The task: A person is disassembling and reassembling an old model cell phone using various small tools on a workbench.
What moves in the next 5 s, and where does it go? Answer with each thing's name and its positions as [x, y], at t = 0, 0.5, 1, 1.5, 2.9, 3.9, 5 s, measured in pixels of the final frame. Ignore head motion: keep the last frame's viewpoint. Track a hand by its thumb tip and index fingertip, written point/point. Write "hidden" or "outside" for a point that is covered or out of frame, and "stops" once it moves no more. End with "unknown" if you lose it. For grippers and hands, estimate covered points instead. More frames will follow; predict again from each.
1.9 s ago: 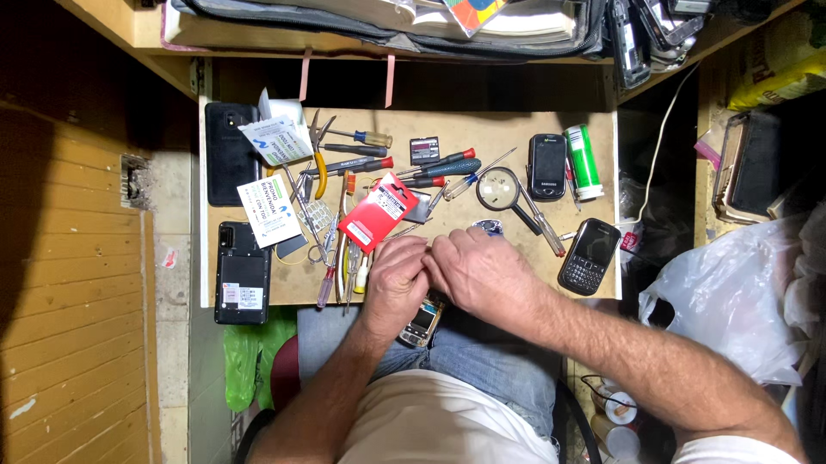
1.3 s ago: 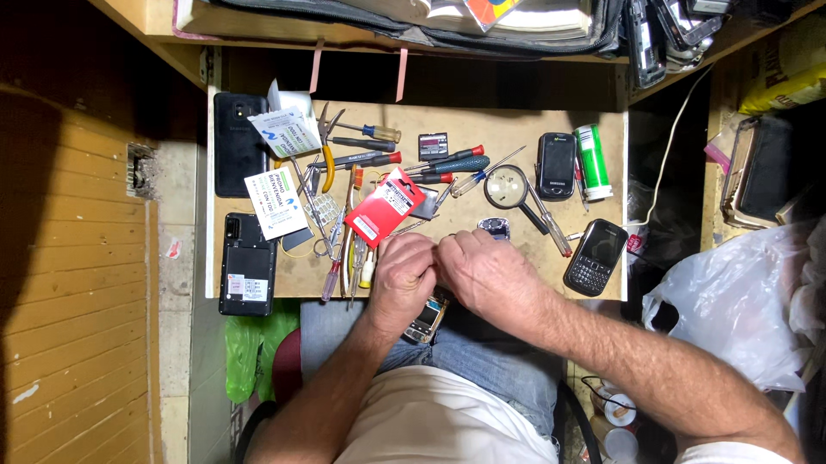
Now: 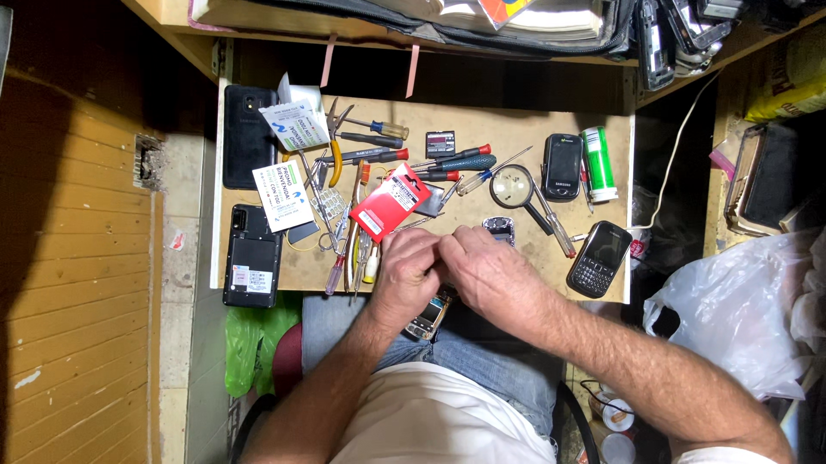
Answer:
thin metal tweezers: hidden hidden [466, 254] [467, 256] [480, 269] [488, 270] [467, 267]
left hand: [445, 254]/[452, 256] [440, 268]/[437, 240] [448, 271]/[435, 252] [446, 271]/[440, 250] [450, 258]/[447, 255] [442, 250]/[443, 247] [444, 240]/[441, 243]
right hand: [447, 261]/[456, 257] [452, 262]/[459, 256] [471, 264]/[479, 266] [471, 267]/[473, 261] [482, 272]/[478, 270] [490, 272]/[487, 270] [472, 273]/[468, 267]

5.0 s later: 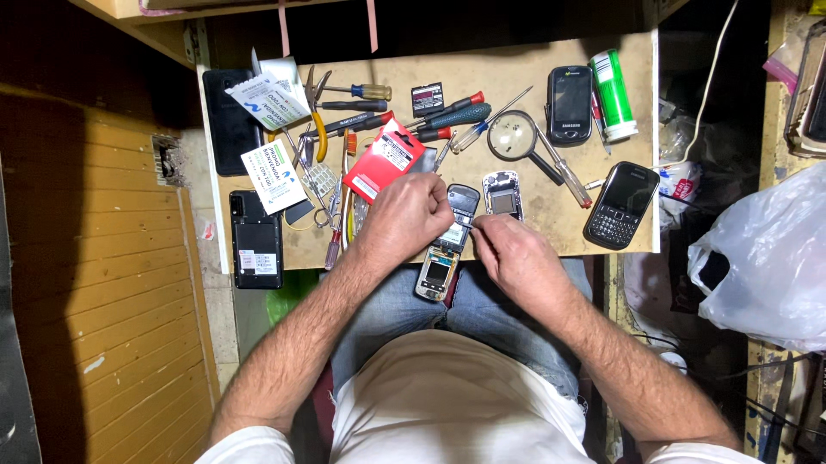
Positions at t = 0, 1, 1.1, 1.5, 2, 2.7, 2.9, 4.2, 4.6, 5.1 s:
thin metal tweezers: [471, 228] [529, 237] [532, 235] [534, 232] [535, 234] [508, 227] [510, 224] [526, 226] [534, 229] [528, 298]
left hand: [442, 202]/[439, 206] [492, 205]/[491, 201] [501, 208]/[500, 204] [506, 204]/[504, 198] [460, 213]/[467, 206] [466, 238]/[486, 219] [466, 238]/[486, 219] [459, 255]/[447, 207] stops
right hand: [476, 235]/[472, 228] [537, 248]/[531, 239] [542, 245]/[536, 237] [543, 241]/[538, 235] [536, 237]/[534, 230] [521, 233]/[498, 207] [523, 232]/[502, 204] [503, 229]/[534, 203] [514, 234]/[538, 204] [522, 304]/[523, 296]

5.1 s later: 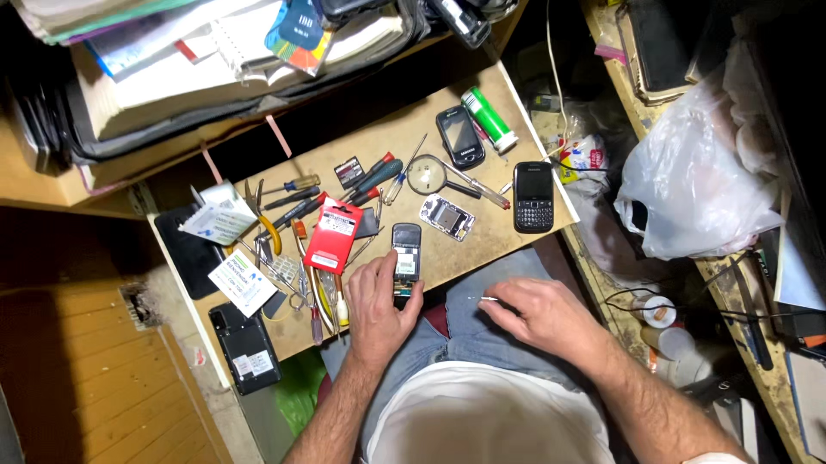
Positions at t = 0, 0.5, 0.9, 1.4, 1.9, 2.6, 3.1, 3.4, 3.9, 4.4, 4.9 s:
thin metal tweezers: [490, 299] [519, 286] [499, 333] [519, 326] [515, 327] [446, 294] [447, 294] [454, 294] [445, 286] [440, 254] [440, 247]
right hand: [487, 306]/[486, 300] [518, 292]/[519, 288] [495, 344]/[498, 335] [514, 335]/[515, 331] [513, 337]/[510, 329] [446, 299]/[437, 292] [448, 302]/[441, 296] [457, 301]/[447, 294] [453, 290]/[442, 285] [441, 258]/[440, 254] [440, 249]/[430, 237]

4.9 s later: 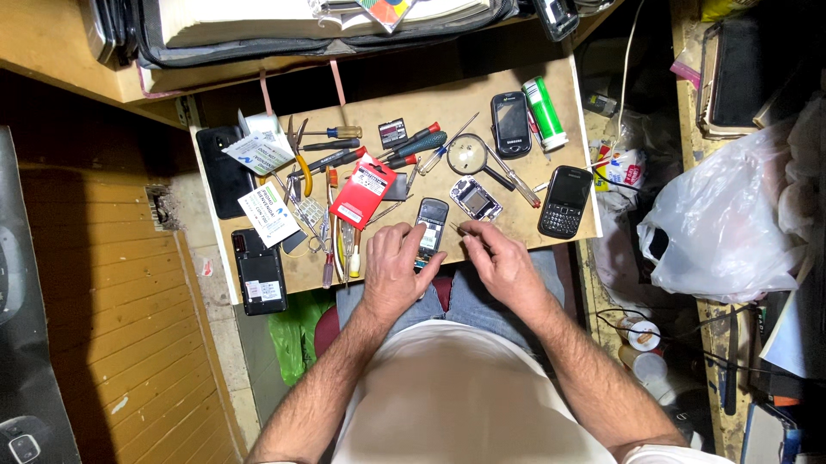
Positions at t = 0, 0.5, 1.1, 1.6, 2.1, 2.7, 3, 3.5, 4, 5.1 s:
left hand: [440, 256]/[424, 227] [442, 255]/[424, 228] [442, 253]/[425, 226] [444, 253]/[424, 228] [445, 254]/[423, 229] [442, 254]/[422, 229] [432, 237]/[428, 228] [439, 222]/[437, 238] [437, 224]/[437, 238] [439, 221]/[446, 227]
right hand: [466, 236]/[459, 222] [464, 243]/[460, 235] [464, 228]/[464, 222] [457, 230]/[457, 221] [452, 235]/[460, 232] [445, 225]/[447, 224] [436, 233]/[440, 222] [436, 220]/[457, 218] [437, 225]/[457, 227] [442, 222]/[457, 222]

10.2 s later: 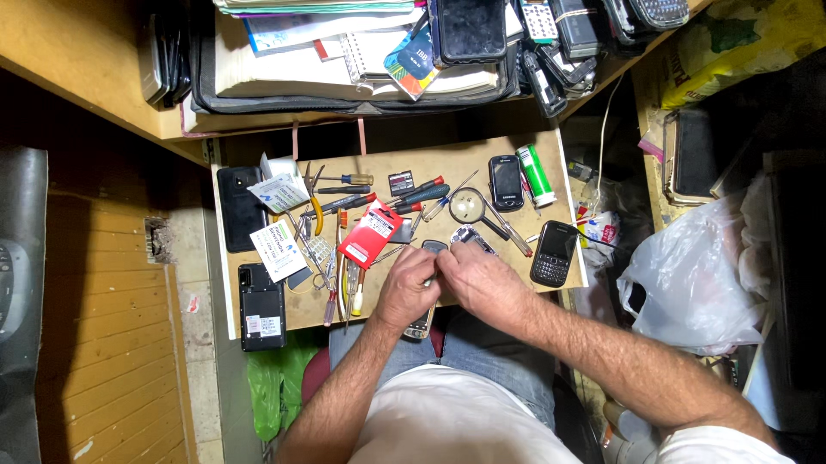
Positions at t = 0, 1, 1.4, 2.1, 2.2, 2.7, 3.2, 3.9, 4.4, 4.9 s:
right hand: [442, 271]/[450, 267] [448, 263]/[458, 266] [447, 272]/[450, 270] [459, 281]/[457, 275] [461, 280]/[458, 275] stops

